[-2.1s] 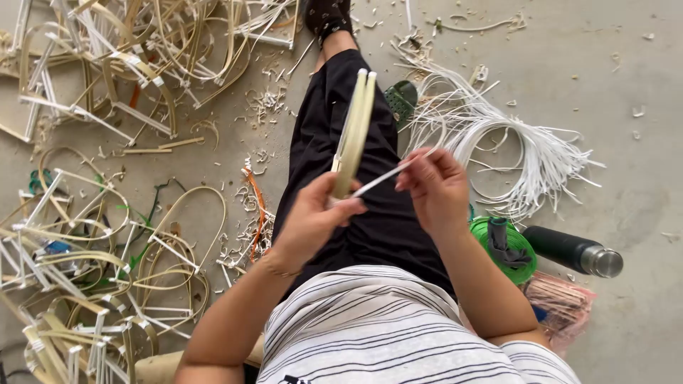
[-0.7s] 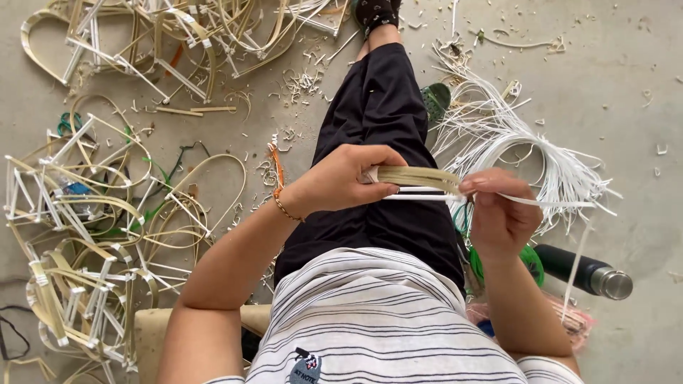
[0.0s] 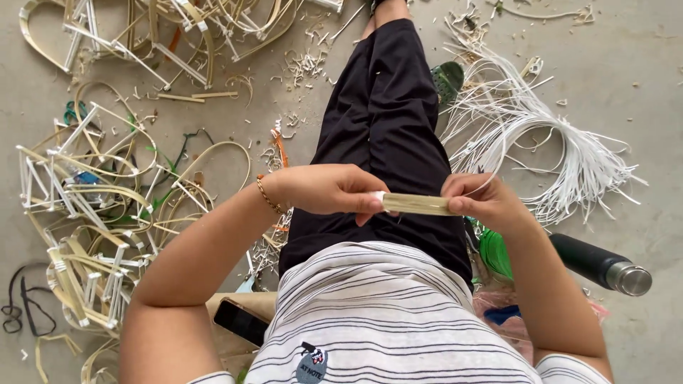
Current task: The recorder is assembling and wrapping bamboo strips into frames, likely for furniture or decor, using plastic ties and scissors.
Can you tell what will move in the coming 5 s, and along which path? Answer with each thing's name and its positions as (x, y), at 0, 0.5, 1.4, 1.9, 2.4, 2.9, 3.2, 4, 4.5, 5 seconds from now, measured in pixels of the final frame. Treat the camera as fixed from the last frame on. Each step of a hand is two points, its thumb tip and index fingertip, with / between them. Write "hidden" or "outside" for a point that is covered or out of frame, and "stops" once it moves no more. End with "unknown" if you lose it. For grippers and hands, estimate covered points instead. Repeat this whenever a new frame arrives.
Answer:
U-shaped bamboo frame: (414, 204) (413, 200) (410, 188) (420, 193) (412, 208) (412, 179) (401, 192) (408, 198) (408, 193) (398, 192)
white plastic tie strip: (486, 181) (487, 146) (483, 164) (493, 171) (490, 164) (499, 161) (477, 170) (491, 176) (494, 163) (444, 259)
left hand: (384, 205)/(391, 214) (379, 212)/(382, 215) (376, 184)/(383, 191) (385, 200)/(393, 209) (385, 221)/(383, 228) (359, 176)/(365, 189) (371, 186)/(380, 176) (390, 211)/(392, 192) (385, 198)/(383, 184) (384, 205)/(376, 190)
right hand: (452, 203)/(448, 209) (437, 199)/(438, 206) (437, 182)/(435, 190) (444, 199)/(444, 193) (446, 204)/(445, 215) (464, 179)/(446, 181) (433, 193)/(422, 193) (442, 198)/(434, 197) (473, 168)/(472, 152) (389, 216)/(398, 223)

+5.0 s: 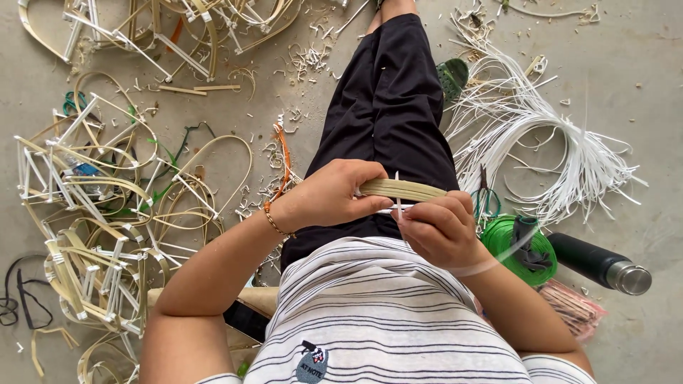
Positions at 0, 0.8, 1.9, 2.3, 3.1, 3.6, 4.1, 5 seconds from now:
U-shaped bamboo frame: (403, 192) (414, 190) (397, 197) (398, 185) (422, 200) (415, 195) (399, 197) (410, 199)
white plastic tie strip: (448, 261) (473, 229) (373, 220) (367, 220) (406, 102) (413, 131) (441, 243) (390, 216)
left hand: (389, 205)/(381, 188) (393, 196)/(407, 175) (384, 201)/(387, 187) (388, 185)/(389, 173) (389, 209)/(397, 176) (384, 191)/(389, 173) (392, 206)/(395, 191) (388, 204)/(391, 187)
right hand: (394, 216)/(403, 223) (404, 217)/(419, 213) (405, 202)/(407, 197) (389, 216)/(384, 212) (387, 150)/(394, 161) (408, 155)/(411, 156) (406, 212)/(415, 206) (389, 233)/(387, 234)

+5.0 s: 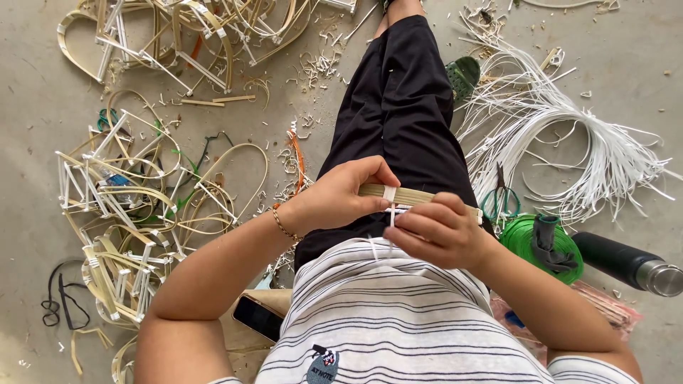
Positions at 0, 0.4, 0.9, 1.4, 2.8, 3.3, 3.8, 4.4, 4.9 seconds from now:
U-shaped bamboo frame: (412, 198) (418, 204) (386, 133) (360, 100) (375, 105) (383, 110) (340, 122) (328, 101) (352, 107)
white plastic tie strip: (392, 217) (421, 119) (297, 44) (413, 152) (405, 143) (395, 188) (397, 203) (377, 214) (420, 205)
green-handled scissors: (501, 197) (501, 197) (501, 197) (501, 197) (501, 197) (501, 197) (501, 197) (484, 207) (456, 210)
left hand: (390, 204)/(393, 187) (391, 213)/(399, 188) (313, 97)/(321, 84) (354, 149)/(364, 157) (376, 160)/(393, 168) (391, 156)/(402, 158) (379, 158)/(389, 162) (377, 163)/(382, 170) (419, 153)/(431, 154)
right hand: (393, 234)/(389, 235) (402, 169)/(405, 177) (587, 89)/(567, 101) (462, 163)/(447, 178) (394, 195)/(383, 185) (422, 212)/(417, 209) (424, 213)/(422, 219) (480, 219)/(495, 199) (447, 215)/(464, 185)

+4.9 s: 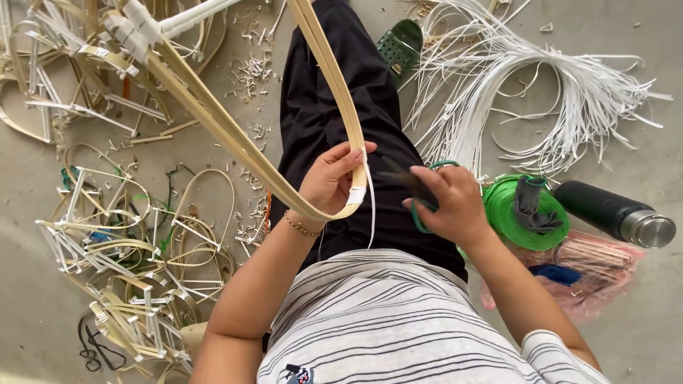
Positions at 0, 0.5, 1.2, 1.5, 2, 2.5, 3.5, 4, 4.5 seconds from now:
U-shaped bamboo frame: (272, 117) (270, 115) (386, 94) (387, 112) (373, 134) (346, 143) (352, 136) stops
white plastic tie strip: (371, 203) (377, 224) hidden hidden hidden hidden hidden hidden hidden
white plastic tie strip: hidden hidden hidden hidden hidden hidden (418, 68) (282, 110) (342, 111)
green-handled scissors: (422, 190) (409, 193) (457, 158) (473, 145) (497, 127) (497, 127) (497, 127) (491, 128) (441, 192)
left hand: (357, 149)/(371, 146) (354, 157)/(370, 158) (335, 154)/(328, 128) (327, 172)/(316, 148) (376, 217)/(375, 200) (366, 210)/(356, 212) (285, 151)/(279, 154) (313, 156)/(320, 152) (381, 126)/(386, 126)
right hand: (408, 202)/(415, 169) (388, 213)/(395, 178) (443, 146)/(435, 116) (432, 126)/(431, 99) (446, 112)/(434, 101) (451, 144)/(452, 144) (465, 132)/(464, 132) (492, 147)/(508, 121) (425, 188)/(424, 156)

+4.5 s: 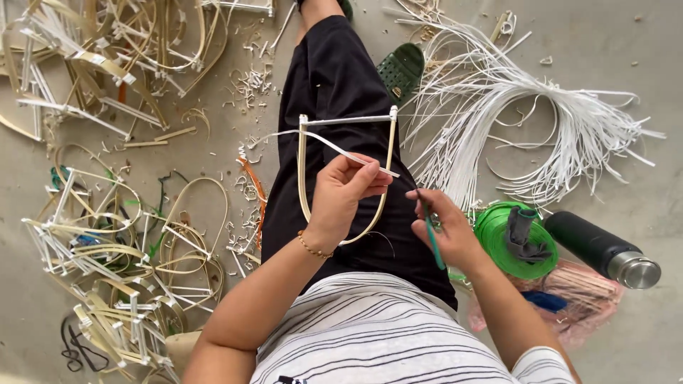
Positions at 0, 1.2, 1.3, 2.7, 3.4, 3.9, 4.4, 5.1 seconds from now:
U-shaped bamboo frame: (346, 173) (346, 173) (346, 173) (351, 202) (325, 203) (359, 192) (359, 185) (354, 190)
white plastic tie strip: (333, 146) (239, 182) (216, 172) (348, 134) (344, 125) (343, 113) (380, 195) (359, 204)
green-handled scissors: (430, 226) (482, 178) stops
left hand: (371, 163)/(376, 163) (43, 214)/(60, 219) (79, 202)/(94, 193) (308, 213)/(304, 224) (302, 191)/(284, 213) (314, 201)/(311, 216) (317, 189)/(323, 200) (316, 201)/(327, 196)
right hand: (413, 224)/(414, 192) (466, 172)/(472, 167) (501, 161)/(504, 168) (354, 183)/(352, 182) (345, 183)/(344, 179) (355, 177)/(354, 174) (335, 238)/(339, 234) (326, 222)/(323, 233)

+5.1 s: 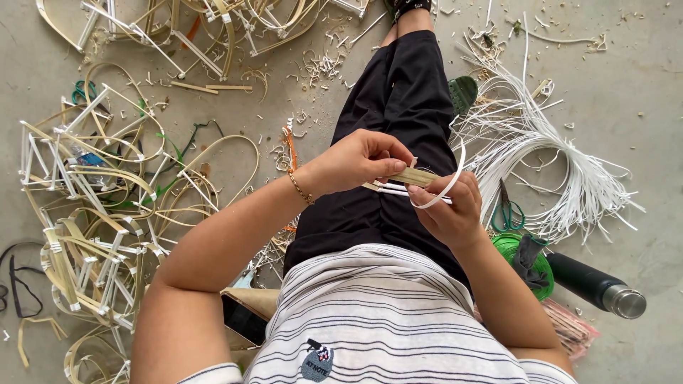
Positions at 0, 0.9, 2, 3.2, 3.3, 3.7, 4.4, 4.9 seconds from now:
U-shaped bamboo frame: (410, 179) (415, 187) (410, 174) (418, 195) (409, 187) (419, 193) (423, 198) (416, 188)
white plastic tie strip: (456, 176) (465, 126) (436, 113) (442, 144) (412, 108) (408, 268) (425, 157) (372, 145)
left hand: (404, 167)/(410, 167) (397, 179)/(414, 175) (405, 179)/(409, 165) (387, 197)/(395, 179) (389, 189)/(395, 174) (396, 197)/(401, 183) (392, 209)/(404, 192) (395, 194)/(399, 179)
right hand: (408, 188)/(411, 194) (434, 160)/(438, 160) (394, 202)/(393, 200) (464, 125)/(477, 136) (429, 187)/(429, 184) (394, 237)/(405, 227) (400, 151)/(406, 163) (398, 212)/(395, 210)

